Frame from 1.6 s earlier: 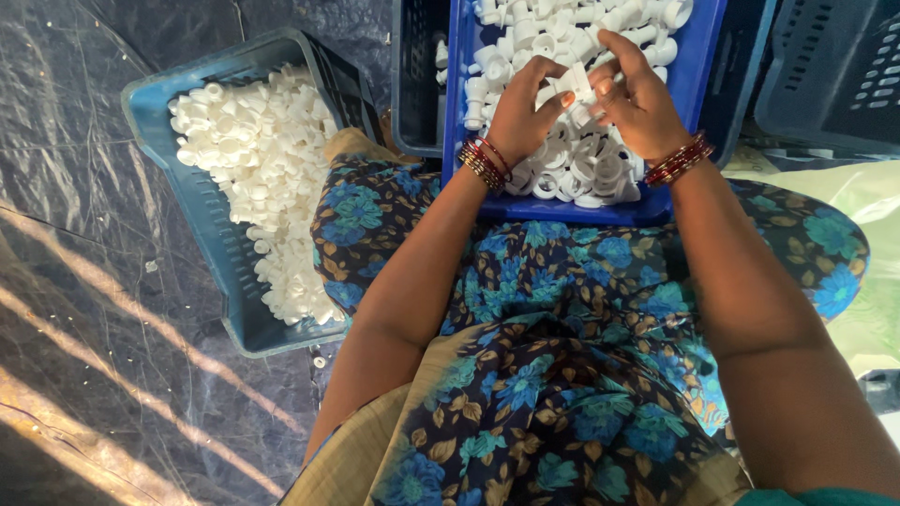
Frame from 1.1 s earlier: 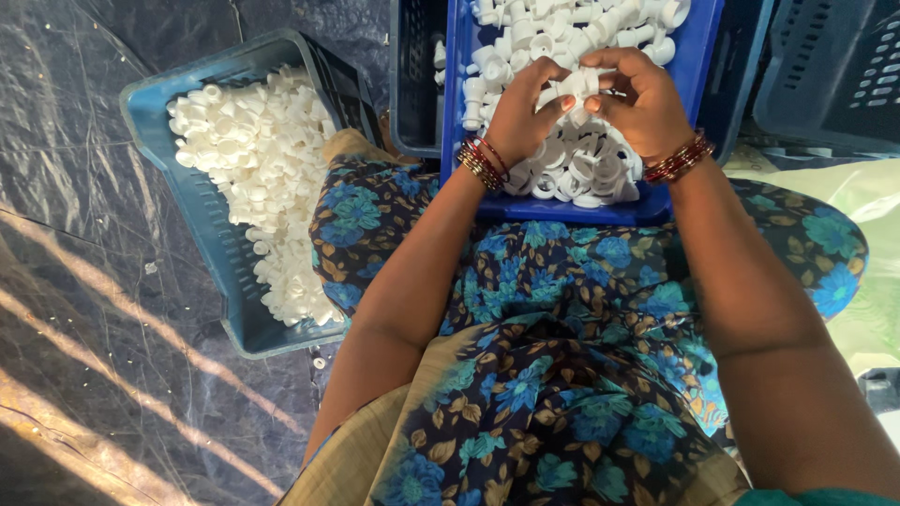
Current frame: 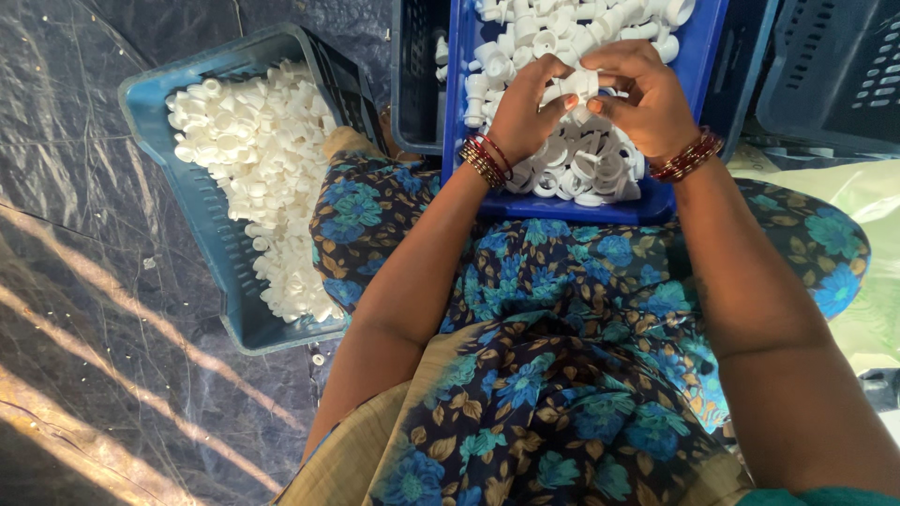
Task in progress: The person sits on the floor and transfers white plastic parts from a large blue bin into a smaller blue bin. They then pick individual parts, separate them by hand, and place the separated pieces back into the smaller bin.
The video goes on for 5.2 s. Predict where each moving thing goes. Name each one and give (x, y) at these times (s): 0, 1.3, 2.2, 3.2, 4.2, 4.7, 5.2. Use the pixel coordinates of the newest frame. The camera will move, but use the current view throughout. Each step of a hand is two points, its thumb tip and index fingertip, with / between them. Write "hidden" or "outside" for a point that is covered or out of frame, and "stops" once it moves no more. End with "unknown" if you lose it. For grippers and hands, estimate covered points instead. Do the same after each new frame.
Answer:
white plastic socket part: (578, 84) (570, 82) (577, 86) (436, 38) hidden hidden hidden
white plastic socket part: hidden hidden hidden hidden (550, 71) (571, 90) (577, 96)
left hand: (574, 99)/(567, 74) (569, 94)/(560, 71) (571, 101)/(562, 79) (505, 94)/(464, 25) (559, 87)/(554, 60) (573, 112)/(562, 83) (576, 112)/(569, 83)
right hand: (587, 106)/(588, 68) (631, 63)/(611, 34) (593, 99)/(600, 37) (584, 105)/(576, 85) (580, 179)/(570, 161) (583, 109)/(594, 86) (588, 117)/(586, 74)

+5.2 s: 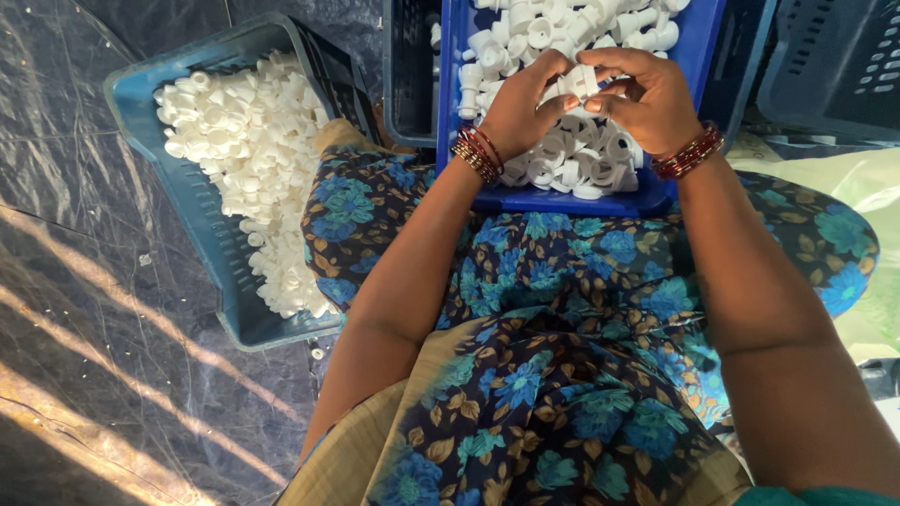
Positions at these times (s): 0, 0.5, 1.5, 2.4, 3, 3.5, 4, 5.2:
white plastic socket part: (574, 84) (578, 84) (575, 82) (564, 78) (413, 37) hidden hidden hidden
white plastic socket part: hidden hidden hidden hidden hidden hidden (600, 114) (569, 85)
left hand: (573, 101)/(566, 71) (576, 97)/(570, 67) (574, 99)/(566, 71) (565, 92)/(554, 66) (470, 61)/(421, 16) (509, 71)/(483, 33) (564, 89)/(554, 63) (568, 105)/(556, 76)
right hand: (585, 107)/(584, 62) (588, 108)/(589, 66) (599, 99)/(597, 48) (623, 74)/(607, 31) (623, 98)/(627, 68) (634, 113)/(628, 88) (612, 118)/(604, 74) (581, 111)/(582, 64)

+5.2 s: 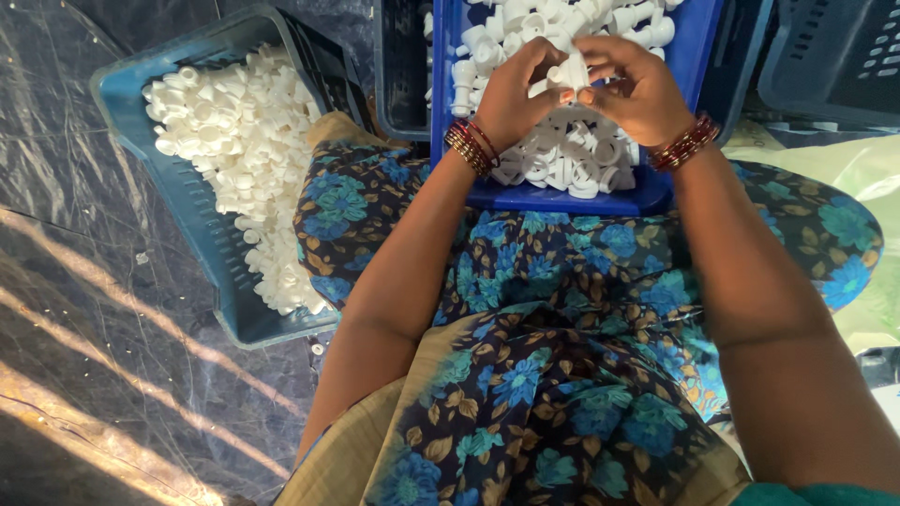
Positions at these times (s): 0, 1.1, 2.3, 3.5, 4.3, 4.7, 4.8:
white plastic socket part: (567, 73) (569, 70) (571, 89) (569, 93) hidden hidden hidden
left hand: (566, 93)/(554, 63) (568, 88)/(557, 62) (570, 103)/(556, 77) (561, 110)/(558, 81) (440, 46)/(395, 12) (508, 70)/(477, 28) (523, 80)/(506, 36)
right hand: (579, 99)/(581, 51) (583, 90)/(591, 24) (580, 85)/(573, 75) (580, 78)/(567, 94) (589, 107)/(601, 80) (574, 134)/(573, 96) (571, 132)/(572, 97)

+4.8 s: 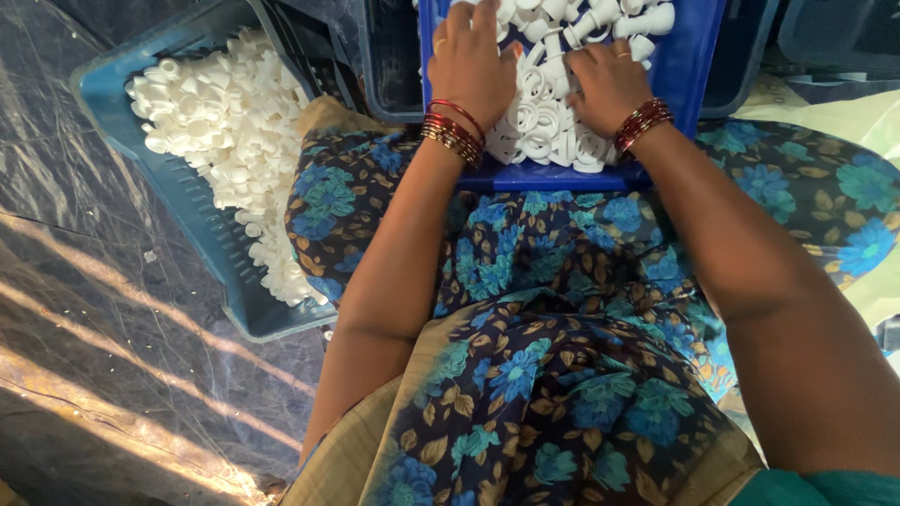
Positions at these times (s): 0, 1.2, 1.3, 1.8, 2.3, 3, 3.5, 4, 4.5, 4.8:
left hand: (514, 48)/(493, 0) (558, 60)/(548, 24) (557, 66)/(553, 24) (557, 66)/(560, 21) (563, 66)/(562, 24) (564, 63)/(563, 19) (556, 67)/(560, 23) stops
right hand: (570, 100)/(569, 61) (574, 57)/(575, 26) (571, 60)/(571, 30) (569, 58)/(578, 24) (574, 64)/(574, 19) (585, 53)/(585, 1) (573, 61)/outside (573, 64)/outside (598, 46)/(589, 0) (587, 53)/outside

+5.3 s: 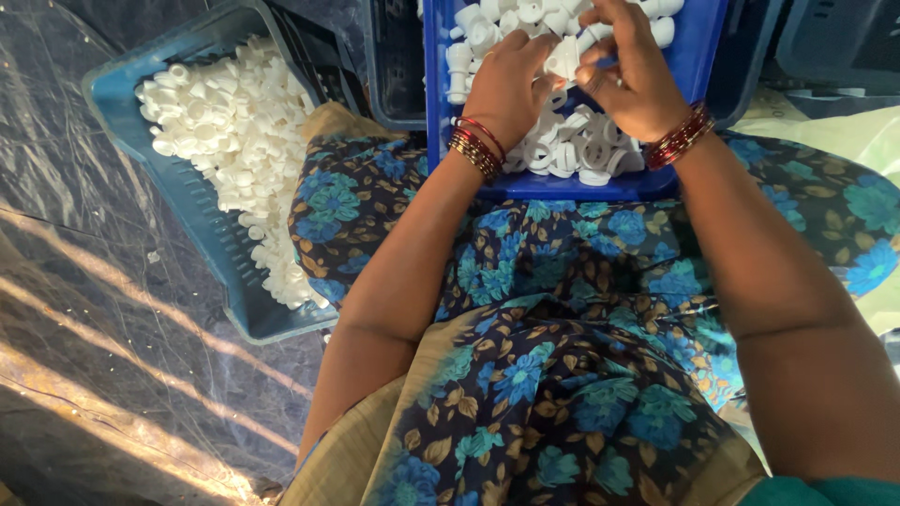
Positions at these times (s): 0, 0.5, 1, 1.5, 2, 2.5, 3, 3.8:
white plastic socket part: (562, 58) (562, 61) (557, 63) (562, 66) (569, 73) (586, 95) (562, 60) hidden
left hand: (553, 82)/(557, 42) (555, 85)/(551, 52) (566, 84)/(558, 65) (562, 88)/(554, 65) (559, 87)/(556, 62) (576, 105)/(574, 77) (535, 73)/(538, 49) (514, 90)/(505, 67)
right hand: (579, 71)/outside (569, 84)/(573, 39) (577, 82)/(576, 50) (569, 78)/(563, 54) (576, 65)/(566, 67) (587, 55)/(574, 53) (571, 69)/(570, 40) (568, 123)/(569, 109)

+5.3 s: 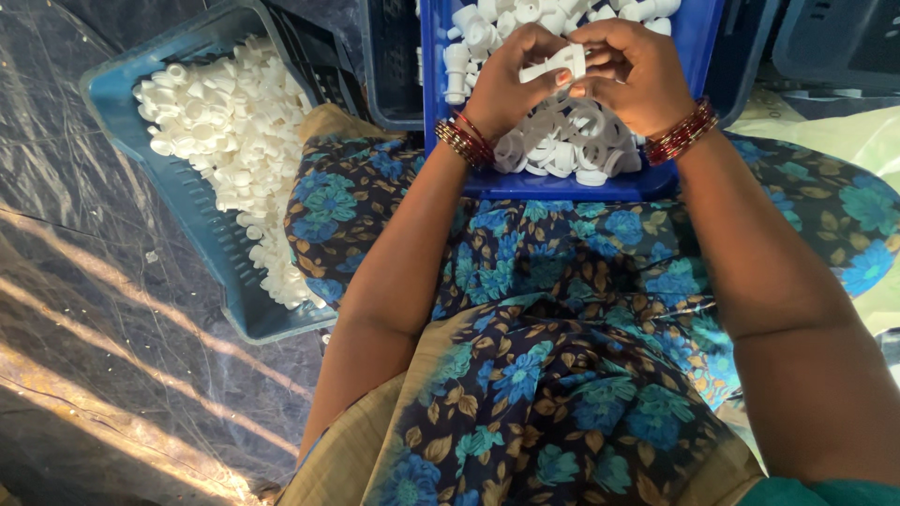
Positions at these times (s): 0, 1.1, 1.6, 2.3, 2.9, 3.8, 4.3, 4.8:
white plastic socket part: (555, 65) (555, 64) (555, 61) (555, 66) (484, 22) hidden hidden hidden
white plastic socket part: hidden hidden hidden hidden hidden (580, 67) (543, 53) (561, 57)
left hand: (566, 76)/(559, 51) (567, 72)/(559, 47) (568, 71)/(557, 46) (563, 71)/(554, 48) (498, 29)/(476, 5) (552, 86)/(550, 37) (564, 70)/(544, 35) (572, 82)/(554, 44)
right hand: (572, 89)/(576, 42) (587, 63)/(580, 33) (589, 66)/(584, 23) (590, 60)/(590, 8) (599, 44)/(598, 13) (560, 96)/(577, 61) (568, 138)/(581, 106) (586, 60)/(590, 41)

